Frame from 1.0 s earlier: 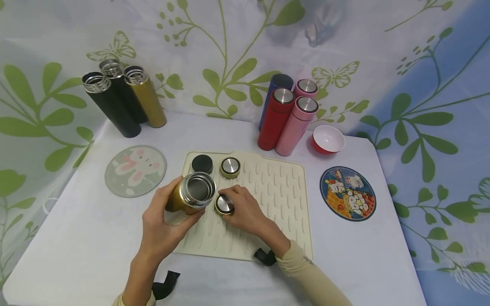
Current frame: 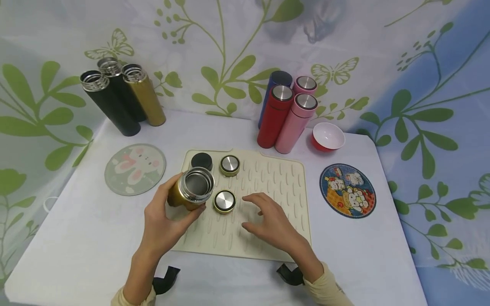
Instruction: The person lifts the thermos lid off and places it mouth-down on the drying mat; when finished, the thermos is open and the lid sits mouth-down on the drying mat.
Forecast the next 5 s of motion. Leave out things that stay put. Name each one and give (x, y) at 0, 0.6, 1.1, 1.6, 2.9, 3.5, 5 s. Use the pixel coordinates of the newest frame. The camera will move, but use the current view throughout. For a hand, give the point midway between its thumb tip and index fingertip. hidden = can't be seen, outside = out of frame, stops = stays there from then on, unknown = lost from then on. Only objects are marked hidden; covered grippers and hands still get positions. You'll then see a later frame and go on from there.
gold thermos body: (187, 190) (168, 166) (154, 145) (142, 120) (138, 109) stops
left hand: (195, 192) (172, 166) (154, 139) (140, 115) (135, 102) (130, 99) (221, 125)
right hand: (246, 212) (279, 222) (287, 233) stops

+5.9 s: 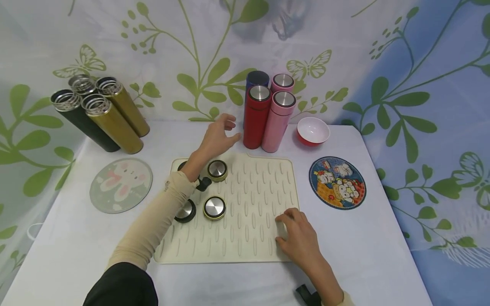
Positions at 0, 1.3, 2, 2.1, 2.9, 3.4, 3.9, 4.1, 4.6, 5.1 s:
red thermos body: (256, 120) (254, 121) (242, 131) (237, 135) (219, 155) (219, 186) (215, 204) (216, 207) (210, 209) (206, 215)
red thermos lid: (259, 95) (257, 98) (239, 104) (234, 103) (234, 133) (249, 177) (261, 200) (264, 206) (259, 211) (255, 219)
left hand: (241, 127) (258, 114) (246, 121) (240, 123) (227, 154) (233, 186) (243, 204) (245, 209) (240, 212) (237, 217)
right hand: (280, 231) (280, 231) (281, 231) (281, 231) (280, 232) (270, 219) (268, 201) (262, 204) (255, 210) (252, 221)

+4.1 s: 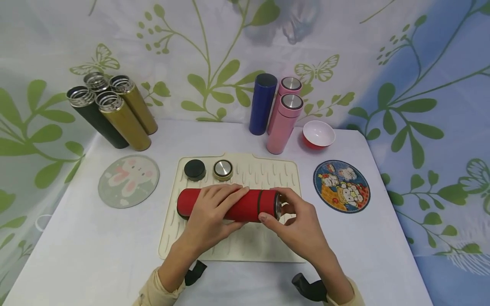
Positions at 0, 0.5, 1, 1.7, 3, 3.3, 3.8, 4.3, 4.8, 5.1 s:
red thermos body: (222, 204) (217, 206) (212, 212) (212, 210) (211, 211) (211, 209) (210, 211) (208, 212) (204, 211) (194, 204)
red thermos lid: (269, 205) (265, 209) (261, 217) (261, 214) (259, 214) (259, 210) (258, 213) (258, 212) (258, 210) (271, 204)
left hand: (251, 207) (245, 210) (242, 215) (243, 214) (242, 213) (242, 212) (241, 213) (239, 215) (233, 212) (214, 204)
right hand: (268, 203) (260, 208) (258, 219) (259, 214) (254, 214) (254, 205) (254, 219) (252, 205) (252, 214) (266, 204)

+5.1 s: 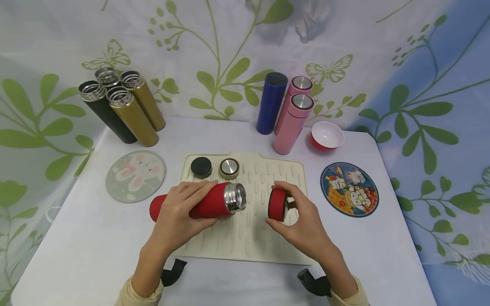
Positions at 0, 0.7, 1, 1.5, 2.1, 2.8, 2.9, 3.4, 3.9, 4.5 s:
red thermos body: (201, 202) (184, 192) (179, 193) (176, 193) (182, 194) (177, 199) (177, 200) (172, 195) (165, 181) (159, 156)
red thermos lid: (278, 205) (268, 181) (263, 176) (258, 172) stops
left hand: (221, 203) (192, 193) (188, 193) (184, 191) (189, 192) (184, 199) (185, 198) (180, 196) (172, 177) (161, 149)
right hand: (273, 204) (265, 181) (262, 176) (257, 172) (257, 172) (256, 172) (256, 172) (266, 173) (283, 211) (294, 238)

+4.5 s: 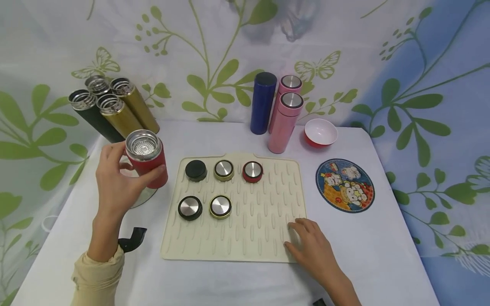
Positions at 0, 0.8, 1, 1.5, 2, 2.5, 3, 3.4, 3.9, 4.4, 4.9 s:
red thermos body: (149, 162) (148, 127) (150, 122) (154, 111) stops
left hand: (151, 154) (145, 115) (146, 110) (150, 100) (151, 98) (150, 99) (160, 112) (191, 110) (234, 110) (259, 103) (265, 96)

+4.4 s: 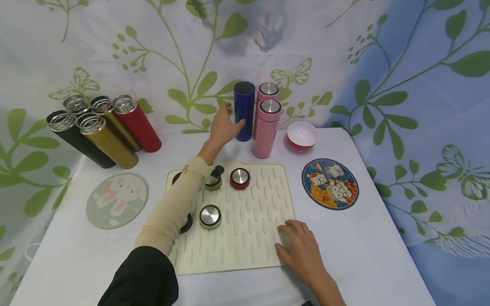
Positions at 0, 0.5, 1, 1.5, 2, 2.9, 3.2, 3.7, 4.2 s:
blue thermos: (244, 111) (245, 111) (238, 114) (226, 120) (220, 137) (221, 191) (224, 206) (231, 217) (232, 226)
left hand: (241, 111) (246, 104) (242, 110) (229, 113) (225, 132) (225, 189) (228, 201) (237, 214) (237, 219)
right hand: (280, 239) (281, 239) (281, 239) (281, 239) (282, 239) (265, 222) (247, 221) (227, 219) (224, 229)

